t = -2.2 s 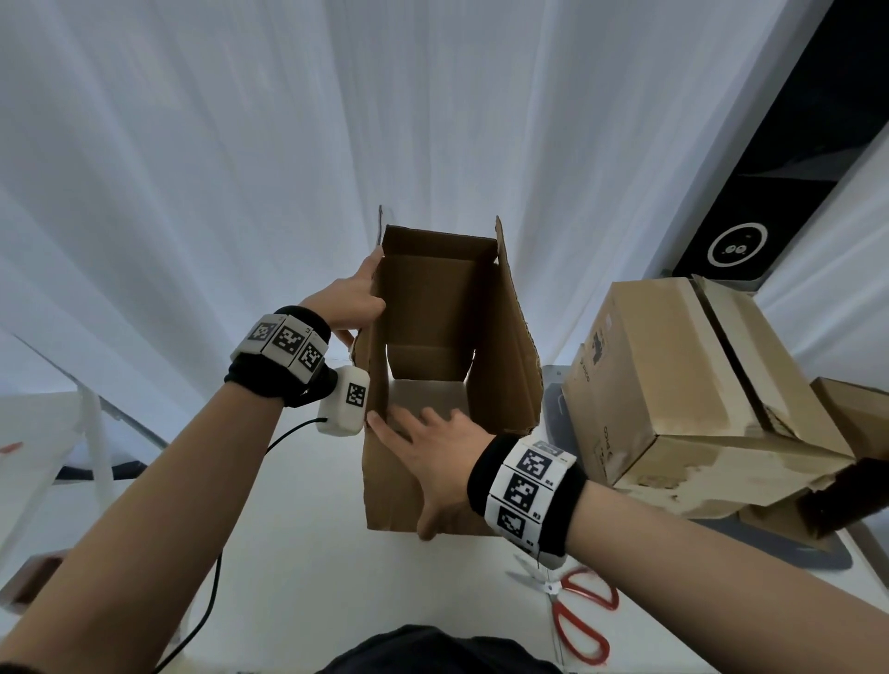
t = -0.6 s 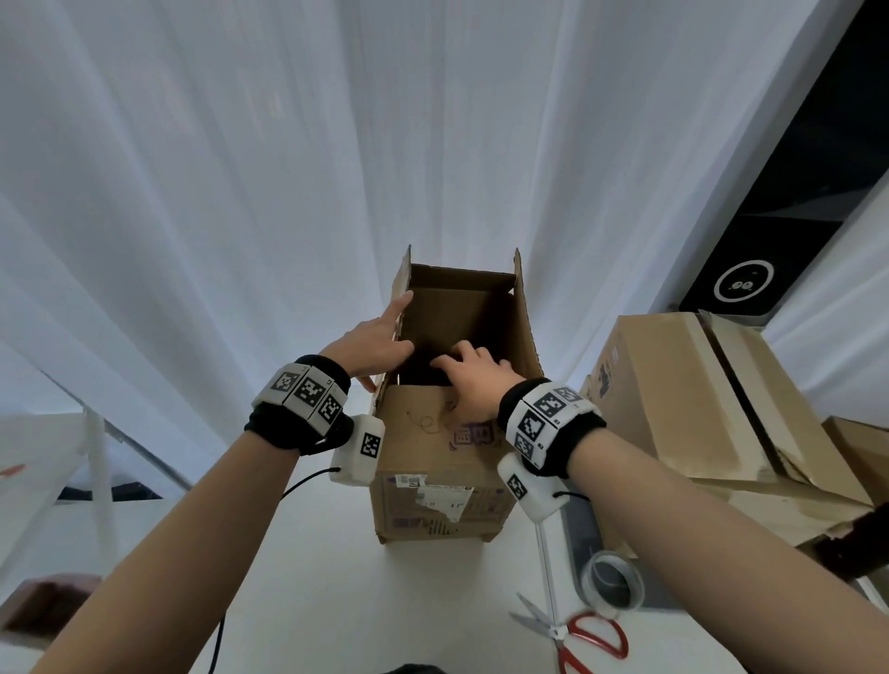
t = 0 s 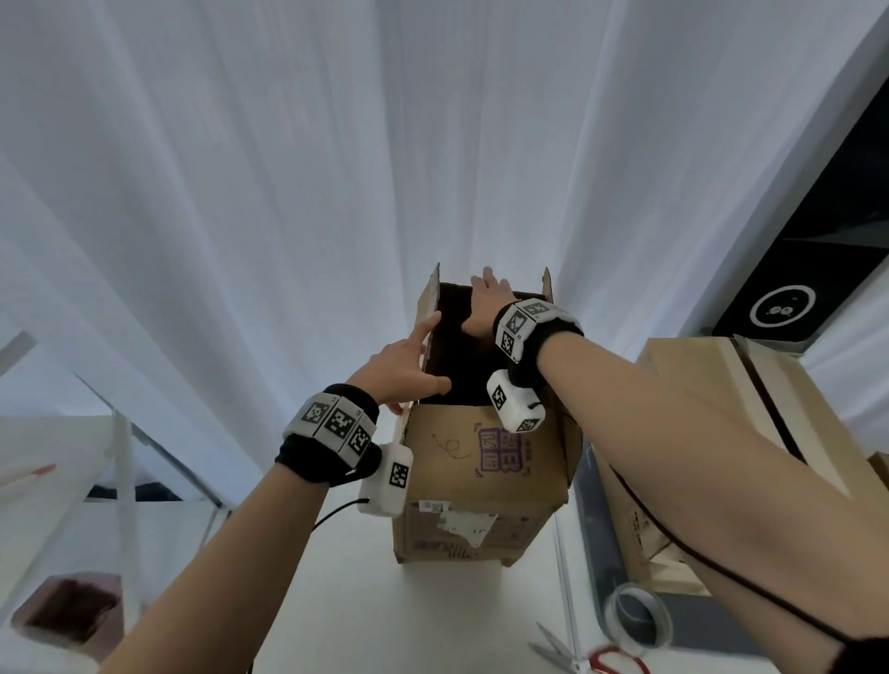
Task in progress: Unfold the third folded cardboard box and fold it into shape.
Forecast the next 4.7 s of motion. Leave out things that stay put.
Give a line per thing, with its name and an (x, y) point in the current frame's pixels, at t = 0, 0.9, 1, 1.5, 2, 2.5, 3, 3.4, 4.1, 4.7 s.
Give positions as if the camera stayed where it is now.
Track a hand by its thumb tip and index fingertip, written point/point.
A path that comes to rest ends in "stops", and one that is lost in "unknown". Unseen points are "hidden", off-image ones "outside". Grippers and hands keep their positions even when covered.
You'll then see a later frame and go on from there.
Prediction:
brown cardboard box with purple and blue print: (481, 417) (480, 420) (480, 422) (479, 426) (475, 420) (476, 425) (476, 421) (474, 422) (473, 418) (452, 413)
left hand: (445, 386)/(440, 313) (457, 407)/(448, 406) (452, 411)/(450, 397) (444, 431)/(446, 373) (447, 438)/(446, 375) (448, 477)/(464, 380) (454, 476)/(464, 373) (460, 468)/(462, 377) (542, 411)/(483, 349) (538, 408)/(468, 356)
right hand: (470, 326)/(480, 281) (486, 332)/(494, 339) (510, 323)/(508, 306) (530, 354)/(531, 298) (500, 422)/(507, 395) (489, 409)/(503, 369) (467, 418)/(491, 372) (471, 435)/(487, 385) (532, 403)/(541, 393) (549, 435)/(533, 425)

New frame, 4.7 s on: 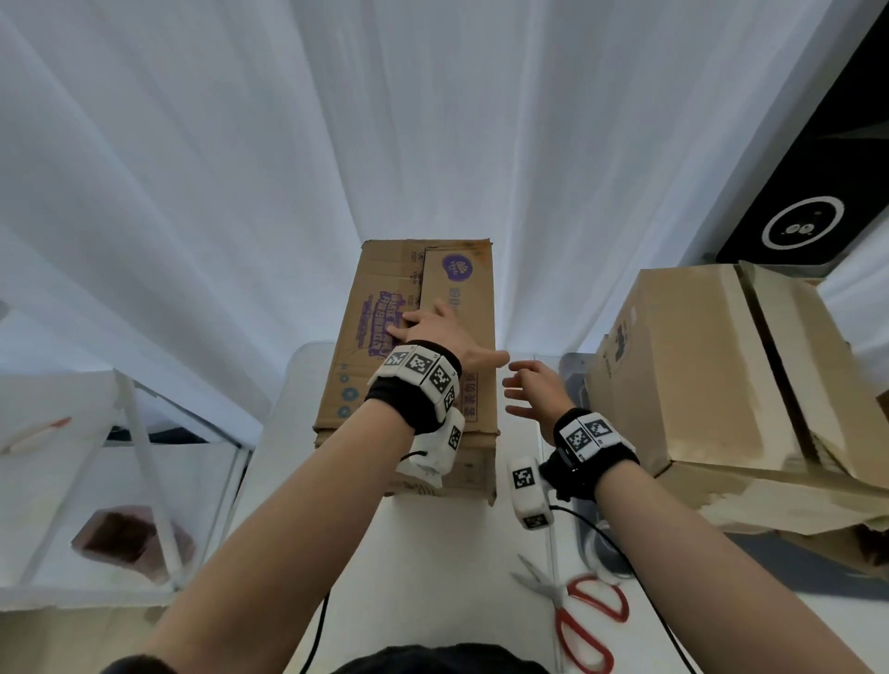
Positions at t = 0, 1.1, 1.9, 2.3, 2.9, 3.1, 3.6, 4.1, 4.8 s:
brown cardboard box with purple and blue print: (414, 361) (379, 356) (443, 373) (418, 403) (432, 384) (439, 382) (425, 388) (438, 398) (450, 398)
left hand: (504, 353)/(433, 300) (400, 329)/(338, 316) (371, 360)/(361, 370) (331, 403)/(362, 417) (369, 440)/(385, 467) (372, 414)/(369, 427) (378, 361)/(367, 323) (338, 369)/(344, 329) (385, 417)/(375, 355)
right hand: (523, 380)/(507, 369) (459, 411)/(463, 444) (538, 397)/(567, 422) (522, 370)/(534, 361) (415, 360)/(415, 338) (364, 383)/(378, 362) (492, 347)/(475, 330) (579, 377)/(552, 352) (503, 423)/(546, 371)

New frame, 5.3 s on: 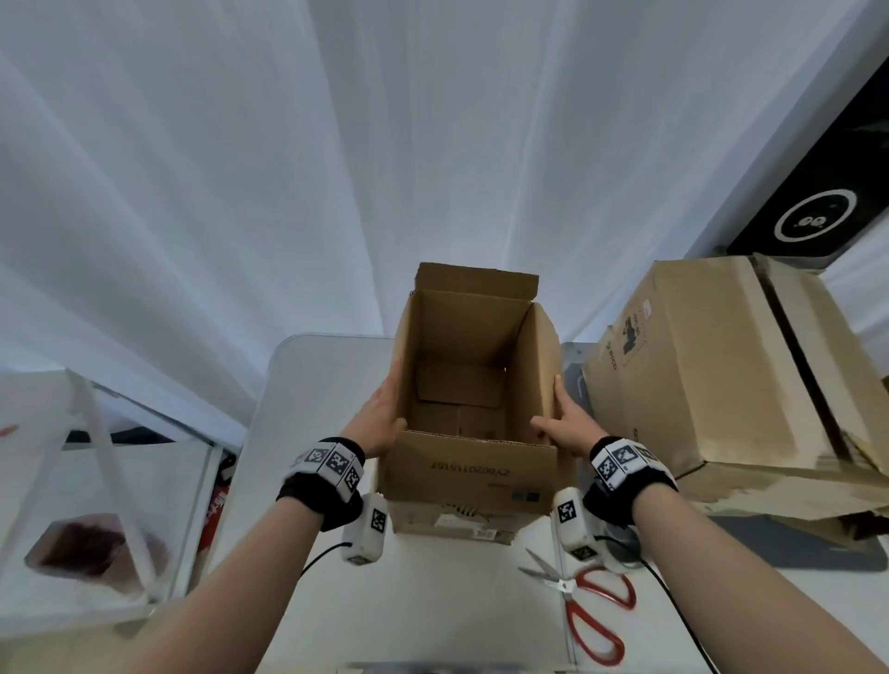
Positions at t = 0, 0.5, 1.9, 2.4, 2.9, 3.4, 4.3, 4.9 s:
brown cardboard box with purple and blue print: (469, 403) (465, 400) (463, 405) (469, 403) (461, 406) (460, 413) (442, 414) (467, 413)
left hand: (397, 426)/(398, 357) (427, 434)/(427, 419) (415, 449)/(402, 423) (453, 338)/(427, 257) (431, 455)/(434, 352) (432, 459)/(435, 356) (380, 399)/(339, 326) (459, 449)/(454, 402)
right hand: (526, 421)/(557, 371) (530, 417)/(554, 371) (478, 517)/(456, 422) (481, 518)/(459, 424) (478, 516)/(458, 421) (575, 388)/(602, 337) (470, 445)/(487, 385) (475, 447)/(492, 384)

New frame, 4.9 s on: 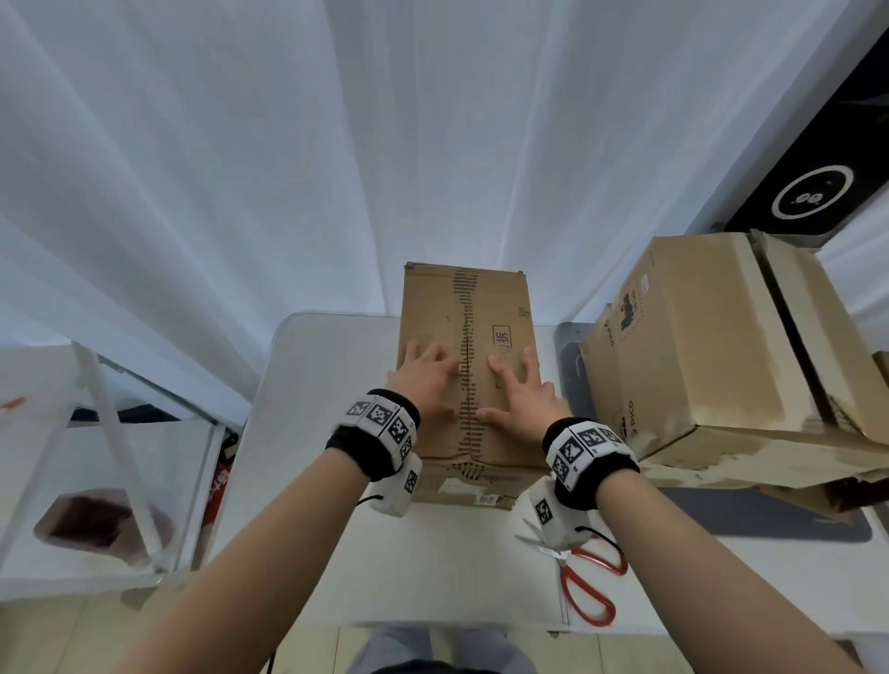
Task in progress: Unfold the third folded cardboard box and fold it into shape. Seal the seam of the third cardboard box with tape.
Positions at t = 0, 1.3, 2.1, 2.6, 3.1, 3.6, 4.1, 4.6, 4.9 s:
roll of clear tape: hidden (597, 511) (599, 500) (594, 397) (504, 354) (491, 355) (488, 359) (482, 359) (480, 359)
left hand: (460, 418)/(455, 373) (499, 433)/(467, 361) (498, 433)/(464, 360) (500, 433)/(465, 361) (476, 362)/(461, 343) (478, 337)/(476, 331) (469, 335)/(465, 337) (460, 344)/(452, 345) (454, 349)/(447, 350)
right hand: (476, 415)/(493, 356) (601, 498)/(603, 500) (603, 508)/(603, 506) (599, 383)/(590, 382) (504, 345)/(525, 336) (477, 344)/(494, 344) (472, 356)/(492, 351) (464, 363)/(486, 352) (461, 367)/(482, 355)

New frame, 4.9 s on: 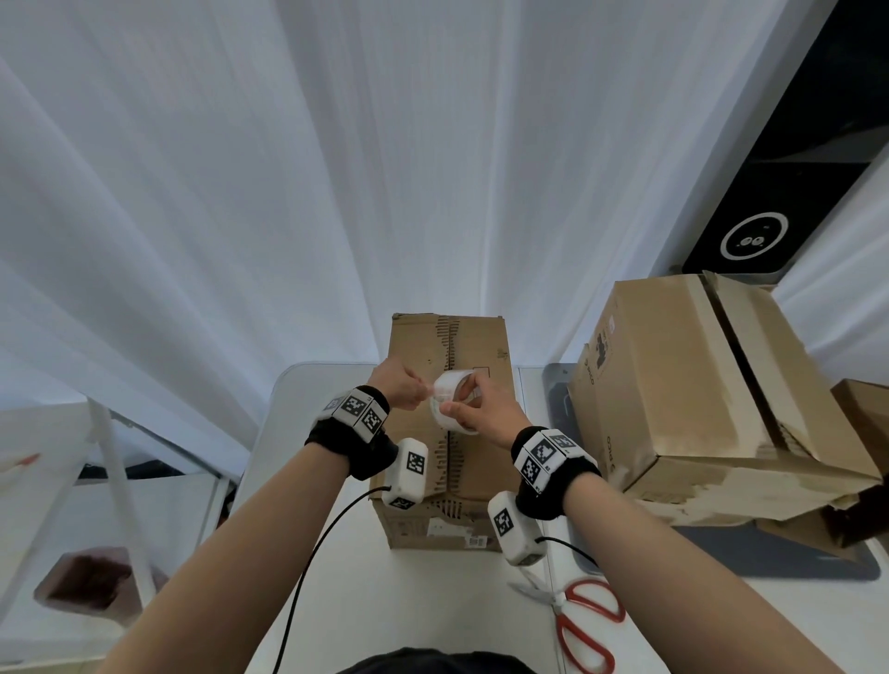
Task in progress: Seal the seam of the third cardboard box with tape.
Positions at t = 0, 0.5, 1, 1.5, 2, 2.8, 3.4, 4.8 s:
roll of clear tape: (457, 400) (457, 400) (457, 404) (464, 399) (467, 398) (454, 379) (431, 345) (451, 342)
left hand: (433, 391)/(426, 393) (438, 386)/(444, 378) (435, 382)/(435, 380) (436, 372)/(437, 376) (430, 348)/(433, 350) (420, 369)/(420, 369) (417, 318)/(414, 316) (451, 289)/(451, 284)
right hand: (437, 408)/(459, 397) (440, 405)/(461, 396) (440, 409)/(459, 397) (453, 424)/(453, 410) (451, 412)/(453, 398) (463, 415)/(446, 392) (425, 366)/(426, 342) (438, 361)/(432, 360)

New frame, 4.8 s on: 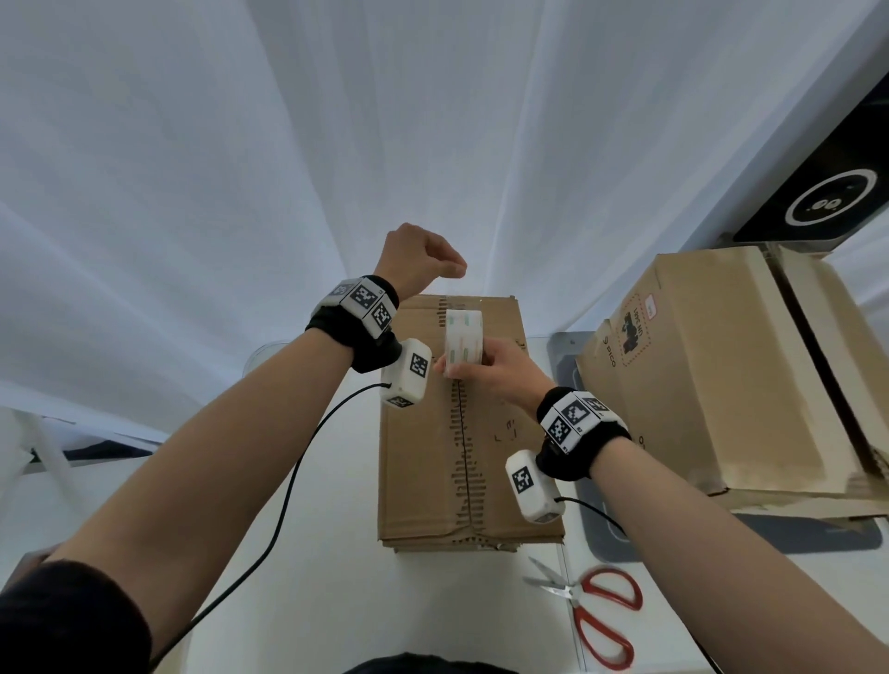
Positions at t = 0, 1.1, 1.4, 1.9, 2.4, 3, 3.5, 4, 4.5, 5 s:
roll of clear tape: (464, 341) (462, 334) (462, 332) (465, 332) (463, 333) (457, 384) (463, 384) (469, 384) (466, 383) (468, 368)
left hand: (460, 271)/(460, 265) (447, 286)/(445, 285) (449, 290)/(443, 289) (449, 297)/(444, 297) (457, 292)/(447, 296) (458, 291)/(447, 295) (432, 309)/(462, 300) (446, 341)/(466, 306) (446, 356)/(464, 327) (445, 354)/(465, 324)
right hand: (450, 366)/(441, 364) (451, 314)/(446, 337) (455, 312)/(446, 335) (452, 310)/(450, 344) (460, 313)/(445, 345) (457, 355)/(442, 375) (458, 353)/(447, 379) (464, 356)/(453, 375) (462, 391)/(453, 384) (459, 396)/(460, 383)

